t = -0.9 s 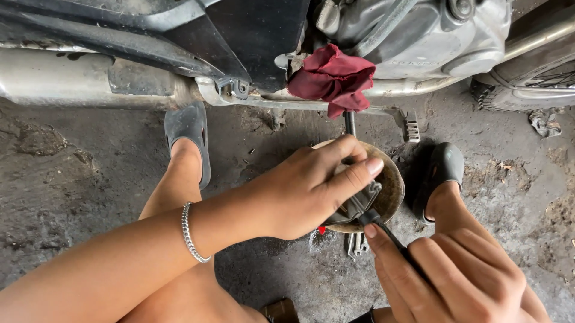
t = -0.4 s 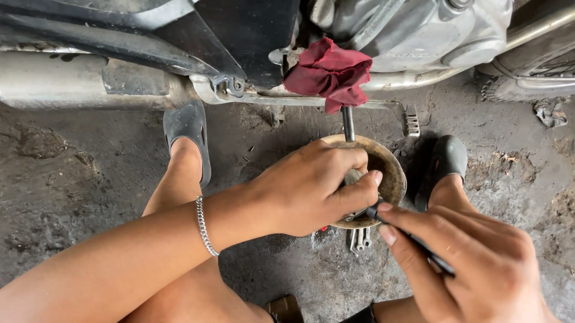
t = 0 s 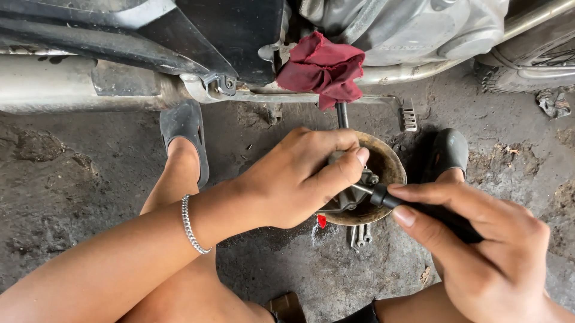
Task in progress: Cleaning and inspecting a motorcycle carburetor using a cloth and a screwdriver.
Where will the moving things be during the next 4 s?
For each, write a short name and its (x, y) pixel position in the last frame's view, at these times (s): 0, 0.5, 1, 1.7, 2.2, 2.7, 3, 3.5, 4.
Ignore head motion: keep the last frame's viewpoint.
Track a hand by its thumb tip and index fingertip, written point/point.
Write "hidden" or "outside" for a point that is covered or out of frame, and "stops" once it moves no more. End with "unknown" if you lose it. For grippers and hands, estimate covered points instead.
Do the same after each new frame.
black-handled screwdriver: (406, 204) (450, 234) (417, 206) (411, 151) (400, 179) (410, 216) (398, 215) (386, 213) (387, 206)
metal carburetor float bowl: (348, 178) (321, 147) (311, 105) (302, 110) (306, 125) (327, 146) (332, 145) (350, 155) (349, 157)
left hand: (366, 155)/(334, 178) (354, 164)/(335, 119) (338, 124)/(326, 78) (291, 80)/(294, 99) (300, 92)/(315, 101) (333, 124)/(345, 105) (351, 142)/(352, 111) (366, 159)/(359, 106) (366, 159)/(367, 113)
right hand: (396, 215)/(394, 193) (458, 255)/(452, 213) (416, 226)/(418, 203) (408, 168)/(416, 145) (405, 200)/(405, 174) (404, 230)/(417, 216) (395, 227)/(405, 222) (383, 223)/(383, 223) (384, 219)/(388, 204)

